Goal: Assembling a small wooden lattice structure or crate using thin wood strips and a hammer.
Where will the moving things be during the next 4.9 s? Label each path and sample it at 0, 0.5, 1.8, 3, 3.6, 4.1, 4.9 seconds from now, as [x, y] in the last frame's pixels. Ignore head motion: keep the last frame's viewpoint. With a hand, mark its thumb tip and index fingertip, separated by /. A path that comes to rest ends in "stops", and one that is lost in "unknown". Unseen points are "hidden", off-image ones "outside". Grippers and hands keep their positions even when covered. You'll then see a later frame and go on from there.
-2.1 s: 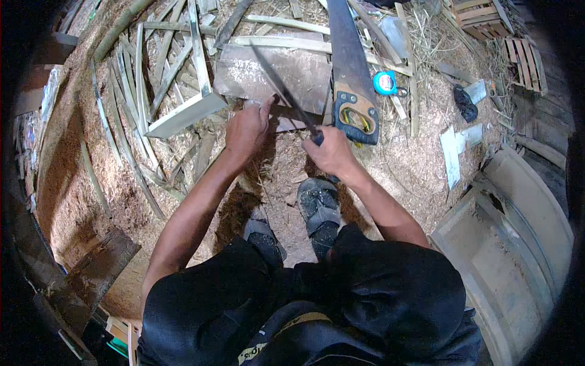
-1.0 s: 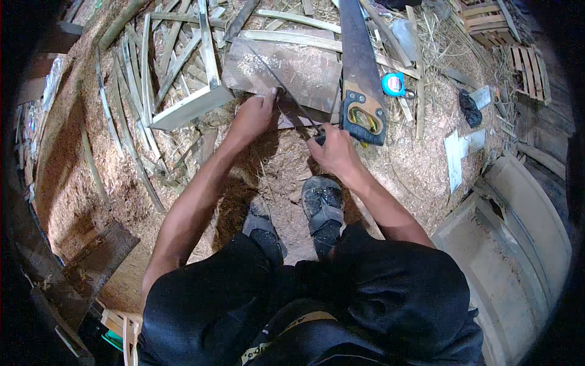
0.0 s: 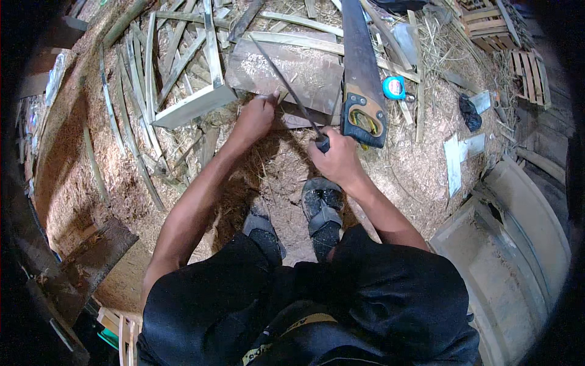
machete with black handle: [292, 93] [322, 88] [363, 70] stops
thin bamboo strip: [279, 96] [258, 109] [267, 37] [381, 84] [387, 54] [329, 24] [326, 28]
wooden frame of a board and two slats: [195, 104] [195, 104] [222, 111] [298, 108] [276, 111] [208, 127] [207, 128]
left hand: [275, 93]/[271, 109] [259, 112]/[257, 110] [157, 73]/[160, 66] [249, 46]/[264, 56] [236, 61]/[241, 52] [168, 84]/[170, 78] [336, 102]/[327, 115]
right hand: [311, 143]/[320, 139] [326, 123]/[337, 128] [268, 16]/[245, 23] [366, 119]/[382, 115] [392, 59]/[371, 58] [325, 29]/[318, 32] [333, 43]/[313, 48]

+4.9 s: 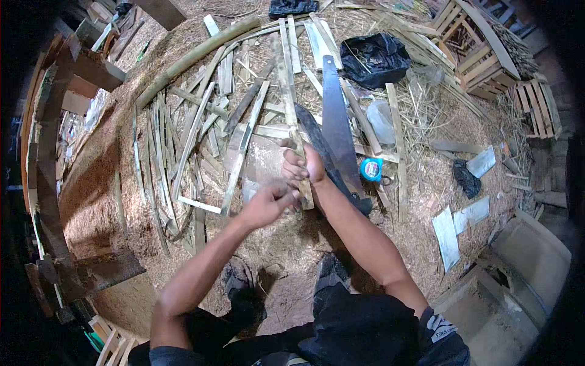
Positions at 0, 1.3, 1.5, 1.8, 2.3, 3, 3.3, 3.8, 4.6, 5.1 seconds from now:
thin bamboo strip: [292, 124] [274, 125] stops
wooden-handled hammer: [360, 117] [360, 117] [360, 117] [360, 117] [360, 117] [360, 117] [360, 117] [345, 111] [356, 105] [337, 129]
small translucent plastic bag: [381, 121] [381, 121] [381, 121] [373, 126] [368, 129] [374, 126] stops
small metal nail: hidden hidden hidden hidden hidden [368, 117] [330, 121] [288, 163] [289, 168] [313, 186]
left hand: [298, 194]/[294, 204] [315, 83]/[306, 88] [334, 101]/[329, 98] [364, 128]/[368, 112] [352, 133]/[357, 116] [344, 111]/[342, 108] [326, 128]/[323, 126] [288, 169]/[288, 160] [287, 172]/[288, 168] [309, 187]/[308, 182]
right hand: [298, 137]/[278, 145] [363, 88]/[366, 90] [381, 99]/[380, 96] [374, 135]/[377, 122] [373, 138]/[369, 127] [376, 118]/[374, 114] [339, 123]/[337, 118] [342, 130]/[354, 119] [360, 125]/[368, 122] [331, 174]/[352, 165]

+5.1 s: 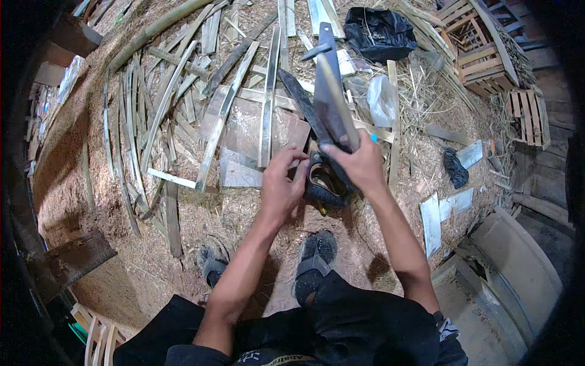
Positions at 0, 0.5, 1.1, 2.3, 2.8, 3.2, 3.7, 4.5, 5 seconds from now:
machete with black handle: [314, 123] [302, 144] [299, 158] [299, 158] [299, 158] [298, 155] [335, 113] [336, 121] [336, 121]
thin bamboo strip: [270, 96] [270, 96] [270, 96] [270, 96] [270, 96] [270, 96] [270, 96] [284, 88] [280, 91]
wooden-handled hammer: [338, 99] [308, 124] [323, 153] [324, 170] [332, 167] [317, 124] [334, 95] [299, 91] [285, 101]
small metal nail: [307, 158] [285, 143] [295, 142] [297, 141] [298, 144] [274, 130] [240, 124] [248, 137] [259, 139]
left hand: [303, 159]/[302, 153] [282, 146]/[280, 139] [291, 145]/[289, 139] [294, 145]/[290, 139] [293, 147]/[290, 141] [272, 132]/[271, 133] [241, 127]/[238, 121] [247, 140]/[246, 135] [256, 143]/[255, 133]
right hand: [328, 146]/[350, 139] [300, 178]/[324, 165] [337, 196]/[343, 183] [348, 218]/[351, 196] [347, 217]/[351, 198] [294, 179]/[320, 161] [337, 132]/[358, 125] [276, 117]/[290, 110] [273, 124]/[286, 116]

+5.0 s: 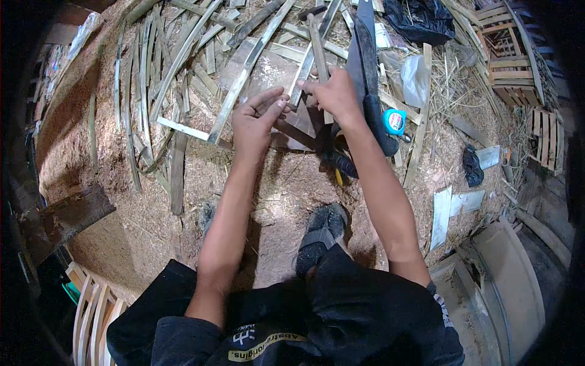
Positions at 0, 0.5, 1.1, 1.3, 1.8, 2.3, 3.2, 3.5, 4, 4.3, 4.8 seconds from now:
wooden-handled hammer: [320, 60] [318, 60] [321, 58] [322, 70] [328, 133] [325, 133] [323, 134] [324, 131] [327, 131] [332, 123] [328, 130]
small metal nail: [285, 96] [290, 94] [298, 97] [290, 99] [292, 97] [290, 98] [293, 98] stops
left hand: [282, 99]/[282, 89] [287, 97]/[286, 92] [295, 101]/[293, 94] [288, 103]/[286, 96] [291, 105]/[289, 96] stops
right hand: [301, 84]/[315, 78] [300, 84]/[316, 76] [309, 80]/[321, 75] [327, 109]/[332, 95] [349, 178]/[351, 146] [350, 180]/[349, 147] [345, 185]/[345, 152] [344, 182]/[345, 148] [344, 181]/[346, 149] stops

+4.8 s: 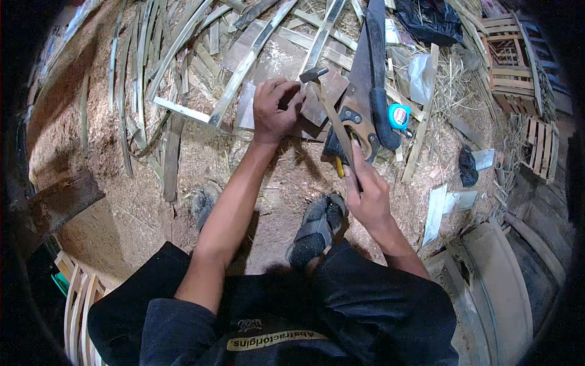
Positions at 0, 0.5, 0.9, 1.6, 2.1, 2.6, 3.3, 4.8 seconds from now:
thin bamboo strip: [317, 46] [314, 45] [319, 44] [316, 43] [318, 44] [314, 44] [314, 45] [323, 31]
wooden-handled hammer: [335, 119] [330, 120] [333, 117] [333, 118] [332, 121] [329, 123] [331, 122] [341, 34]
left hand: [300, 93]/[295, 84] [302, 90]/[296, 88] [304, 91]/[298, 89] [302, 91]/[296, 89] [303, 92]/[297, 90] [303, 90]/[295, 89] [302, 90]/[295, 89] [230, 113]/[234, 71]
right hand: [348, 173]/[356, 140] [347, 173]/[352, 138] [348, 173]/[353, 137] [348, 176]/[353, 141] [347, 176]/[351, 142] [347, 175]/[351, 141] [347, 173]/[353, 138] [322, 51]/[326, 48]

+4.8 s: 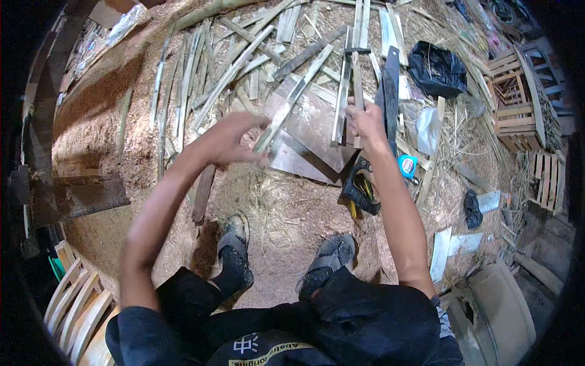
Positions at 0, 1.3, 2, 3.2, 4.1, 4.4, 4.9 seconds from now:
thin bamboo strip: [343, 88] [361, 104] [331, 85] [316, 85] stops
wooden frame of a board and two slats: [230, 145] [307, 146] stops
wooden-handled hammer: [357, 91] [371, 104] [333, 83] [320, 86] [318, 85] stops
left hand: [262, 154]/[268, 119] [314, 154]/[327, 143] [278, 143]/[291, 116] [281, 117]/[284, 101] [298, 113]/[296, 118] stops
right hand: [341, 107]/[345, 103] [353, 121]/[353, 127] [320, 107]/[331, 110] [307, 102]/[312, 108] [305, 101]/[313, 110] [306, 102]/[314, 110] [306, 101]/[312, 105]

